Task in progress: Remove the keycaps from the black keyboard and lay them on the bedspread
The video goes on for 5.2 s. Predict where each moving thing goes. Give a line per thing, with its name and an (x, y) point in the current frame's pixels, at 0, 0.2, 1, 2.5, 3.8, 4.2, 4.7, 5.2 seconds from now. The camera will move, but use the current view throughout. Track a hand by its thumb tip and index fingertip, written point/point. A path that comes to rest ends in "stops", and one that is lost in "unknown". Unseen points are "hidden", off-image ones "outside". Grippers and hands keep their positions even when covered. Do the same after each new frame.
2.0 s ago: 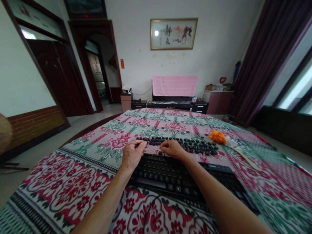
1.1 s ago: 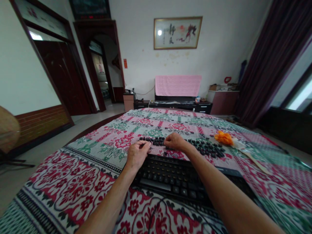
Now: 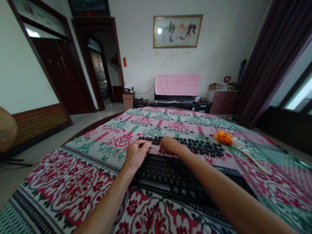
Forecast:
wire keycap puller with black handle: (142, 144) (142, 144) (142, 145) (140, 143) (133, 141) (137, 134) (145, 146) (146, 148)
left hand: (150, 142)/(150, 143) (151, 142)/(150, 143) (150, 142)/(149, 143) (148, 141)/(147, 142) (143, 139)/(140, 140) (147, 134)/(144, 135) (154, 150)/(152, 151) (153, 153)/(150, 155)
right hand: (163, 152)/(162, 151) (163, 150)/(163, 150) (161, 150)/(160, 149) (167, 141)/(167, 143) (159, 155)/(160, 157) (160, 151)/(158, 155) (160, 154)/(158, 157) (156, 153)/(159, 158)

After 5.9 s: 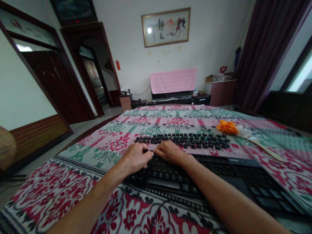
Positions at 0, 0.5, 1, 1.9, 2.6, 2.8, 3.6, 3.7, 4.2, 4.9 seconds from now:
wire keycap puller with black handle: (146, 151) (141, 149) (138, 144) (141, 138) (137, 138) (137, 138) (136, 137) (135, 137) (135, 137) (136, 141)
black keycap: hidden hidden (147, 156) (156, 142) (156, 144) (158, 147) (157, 147) (157, 147) (158, 145) hidden
left hand: (152, 153)/(150, 156) (149, 155)/(148, 152) (146, 144)/(144, 144) (149, 136)/(148, 136) (146, 135)/(145, 136) (146, 135)/(145, 136) (144, 134)/(144, 135) (144, 134)/(144, 135) (144, 134)/(144, 135) (144, 143)/(143, 144)
right hand: (154, 150)/(159, 155) (155, 150)/(159, 155) (157, 149)/(152, 149) (159, 147)/(154, 142) (157, 146)/(157, 146) (159, 149)/(158, 147) (159, 147)/(160, 147) (159, 146)/(161, 146) (160, 146)/(161, 145) (158, 144)/(160, 146)

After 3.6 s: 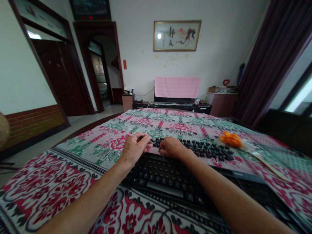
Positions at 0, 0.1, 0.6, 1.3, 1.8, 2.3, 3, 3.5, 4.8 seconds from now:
wire keycap puller with black handle: (141, 138) (141, 138) (141, 138) (141, 142) (144, 149) (146, 151) (145, 153) (142, 150) (145, 151)
left hand: (151, 136)/(150, 137) (151, 136)/(150, 137) (150, 136)/(149, 137) (149, 145)/(148, 146) (149, 158)/(149, 157) (148, 158)/(151, 157) (147, 160)/(149, 159) (148, 160)/(147, 160) (151, 157)/(150, 158)
right hand: (162, 150)/(163, 151) (162, 150)/(163, 150) (163, 150)/(163, 149) (162, 147)/(163, 150) (154, 154)/(157, 156) stops

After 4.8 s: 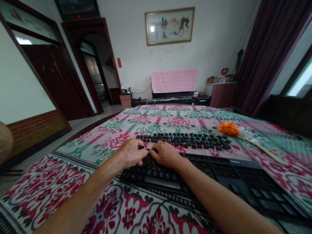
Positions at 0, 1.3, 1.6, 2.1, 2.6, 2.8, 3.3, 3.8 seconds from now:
wire keycap puller with black handle: (141, 148) (140, 147) (138, 145) (138, 141) (136, 137) (137, 137) (132, 134) (130, 133)
black keycap: hidden hidden hidden hidden (144, 148) (148, 146) (167, 131) (153, 139)
left hand: (147, 152)/(147, 153) (145, 154)/(147, 153) (144, 152)/(145, 152) (144, 146)/(145, 144) (144, 141)/(144, 140) (146, 139)/(145, 138) (139, 133)/(138, 134) (137, 133)/(137, 133)
right hand: (151, 150)/(154, 152) (151, 150)/(154, 152) (151, 151)/(155, 152) (152, 150)/(153, 151) (146, 154)/(146, 156) (148, 151)/(147, 152) (166, 135)/(165, 132) (155, 141)/(152, 138)

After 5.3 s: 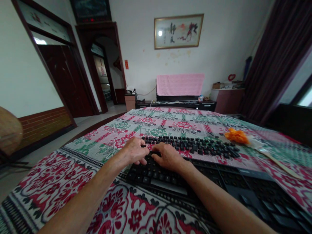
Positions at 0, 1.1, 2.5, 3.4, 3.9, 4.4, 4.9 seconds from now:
wire keycap puller with black handle: (143, 144) (146, 141) (137, 137) (135, 135) (135, 135) (137, 136) (139, 140)
black keycap: hidden hidden (165, 138) (153, 145) (154, 147) (158, 144) hidden
left hand: (148, 154)/(149, 153) (148, 147)/(151, 146) (145, 135)/(145, 137) (142, 133)/(143, 135) (143, 133)/(143, 136) (144, 136)/(144, 138) (146, 143)/(144, 145)
right hand: (154, 155)/(153, 153) (154, 156)/(153, 152) (166, 138)/(163, 136) (156, 146)/(152, 145) (157, 146)/(154, 147) (161, 142)/(159, 144) (160, 154)/(160, 155)

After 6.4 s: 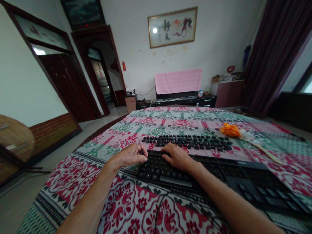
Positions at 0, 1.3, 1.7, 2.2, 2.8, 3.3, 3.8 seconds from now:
wire keycap puller with black handle: (141, 149) (147, 152) (144, 150) (137, 143) (144, 141) (134, 140) (133, 141)
black keycap: hidden hidden hidden hidden (155, 153) (164, 147) (169, 140)
left hand: (146, 159)/(148, 159) (151, 158)/(151, 158) (150, 157)/(149, 157) (145, 147)/(141, 149) (153, 140)/(150, 144) (141, 137)/(140, 136) (139, 139)/(140, 138)
right hand: (164, 155)/(162, 152) (164, 156)/(161, 152) (164, 156)/(161, 152) (164, 156)/(161, 152) (159, 155)/(156, 152) (166, 150)/(163, 147) (171, 143)/(168, 142)

